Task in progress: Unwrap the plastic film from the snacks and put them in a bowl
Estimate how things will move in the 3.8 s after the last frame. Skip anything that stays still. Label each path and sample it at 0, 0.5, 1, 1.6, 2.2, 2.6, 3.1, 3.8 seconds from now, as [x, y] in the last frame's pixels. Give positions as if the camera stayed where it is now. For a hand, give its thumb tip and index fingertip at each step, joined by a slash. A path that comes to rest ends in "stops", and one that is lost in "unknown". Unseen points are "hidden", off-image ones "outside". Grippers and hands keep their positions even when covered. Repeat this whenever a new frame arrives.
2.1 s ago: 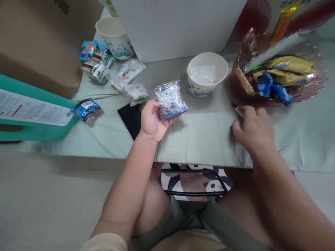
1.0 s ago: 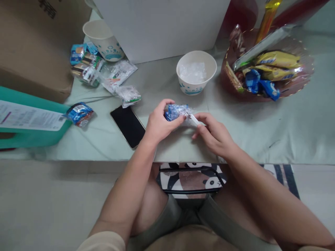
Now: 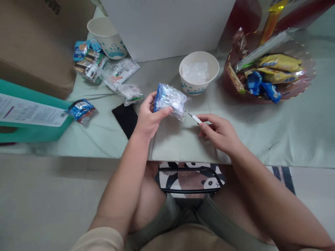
blue snack packet: [169, 100] [185, 115] [202, 117] [194, 118] [192, 122] [192, 118] [200, 121] [201, 115]
clear plastic film: [173, 102] [190, 115] [204, 119] [180, 110] [178, 112] [176, 110] [187, 119] [185, 115]
white utility knife: [199, 122] [219, 113] [223, 115] [232, 120] stops
left hand: [174, 107]/[164, 95] [189, 122]/[181, 108] [205, 136]/[200, 113] [178, 110]/[179, 117] [174, 111]/[175, 117] [169, 108]/[169, 112] [167, 110]/[167, 100] [167, 102]/[167, 108]
right hand: [200, 124]/[192, 120] [214, 116]/[214, 107] [209, 115]/[209, 116] [195, 126]/[194, 116] [202, 122]/[200, 114] [221, 112]/[220, 112] [233, 117]/[232, 106] [229, 115]/[226, 120]

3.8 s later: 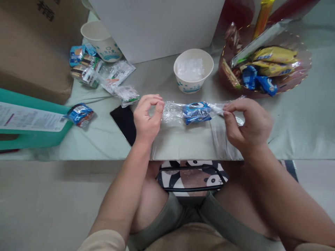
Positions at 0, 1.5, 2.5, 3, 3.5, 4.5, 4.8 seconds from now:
blue snack packet: [197, 112] [190, 118] [202, 118] [254, 86] [237, 52] stops
clear plastic film: [181, 113] [185, 128] [179, 117] [177, 124] [171, 141] [186, 127] [181, 131]
left hand: [162, 101]/[163, 108] [168, 114]/[167, 121] [155, 103]/[154, 118] [139, 99]/[141, 118] [133, 103]/[140, 125] [157, 101]/[159, 104] [153, 97]/[153, 101]
right hand: [225, 111]/[222, 116] [198, 129]/[192, 122] [193, 119]/[192, 107] [237, 87]/[251, 61] [214, 108]/[221, 88] [221, 108]/[212, 115] [211, 120]/[210, 117]

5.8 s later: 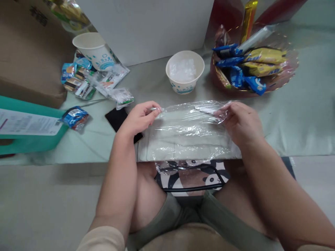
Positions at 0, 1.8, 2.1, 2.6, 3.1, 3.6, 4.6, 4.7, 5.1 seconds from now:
clear plastic film: [188, 135] [172, 124] [171, 122] [172, 123] [179, 129] [190, 130] [188, 128] [189, 126] [194, 119]
left hand: [163, 113]/[161, 114] [119, 81]/[123, 96] [118, 80]/[121, 96] [139, 96]/[132, 107] [126, 87]/[128, 100] [155, 116]/[164, 123] [127, 109]/[141, 114] [124, 110]/[141, 118] [142, 115]/[144, 104]
right hand: [227, 102]/[224, 110] [211, 107]/[212, 113] [212, 111]/[214, 118] [214, 119]/[211, 95] [224, 109]/[224, 108] [235, 99]/[235, 101] [236, 112]/[233, 106] [242, 116]/[244, 102] [235, 116]/[250, 88]

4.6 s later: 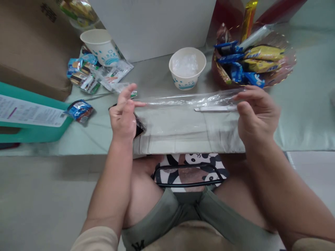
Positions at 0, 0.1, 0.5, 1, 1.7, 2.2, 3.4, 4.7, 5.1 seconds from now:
clear plastic film: [188, 119] [190, 115] [194, 110] [187, 107] [175, 120] [168, 124] [192, 114] [188, 125] [182, 116]
left hand: [131, 98]/[144, 105] [129, 98]/[144, 108] [146, 105]/[147, 95] [152, 105]/[149, 89] [157, 121]/[165, 109] [144, 107]/[141, 99] [182, 118]/[182, 106] [164, 109]/[169, 111] [169, 104]/[167, 95]
right hand: [235, 103]/[232, 98] [240, 106]/[242, 93] [234, 106]/[248, 80] [218, 107]/[222, 91] [190, 119]/[195, 91] [190, 125]/[189, 109] [197, 111]/[195, 114] [210, 93]/[204, 94] [194, 106]/[202, 91]

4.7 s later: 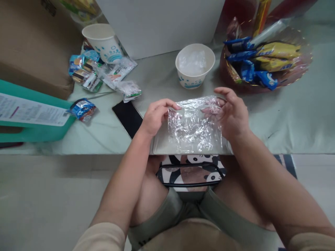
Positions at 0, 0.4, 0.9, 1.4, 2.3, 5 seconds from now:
clear plastic film: [195, 125] [189, 116] [187, 112] [193, 118] [194, 118] hidden
left hand: [170, 109]/[176, 111] [176, 105]/[174, 94] [182, 115]/[184, 108] [179, 112]/[179, 111] [173, 120]/[180, 110] [173, 110]/[174, 113]
right hand: [219, 93]/[212, 93] [202, 106]/[210, 91] [195, 113]/[197, 111] [207, 106]/[210, 108] [221, 96]/[218, 98] [174, 50]/[178, 59]

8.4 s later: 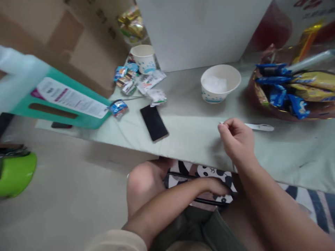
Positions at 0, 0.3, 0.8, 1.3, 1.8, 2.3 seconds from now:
white utility knife: [256, 127] [256, 127] [256, 127] [241, 126] [239, 121] [221, 121]
film-wrapped green and white snack: [157, 97] [157, 97] [160, 98] [175, 95] [193, 103] [203, 113]
right hand: [218, 126]/[224, 134] [207, 132]/[213, 139] [195, 127]/[201, 133] [236, 125]/[238, 126] [232, 126]/[233, 123] [219, 125]/[214, 127]

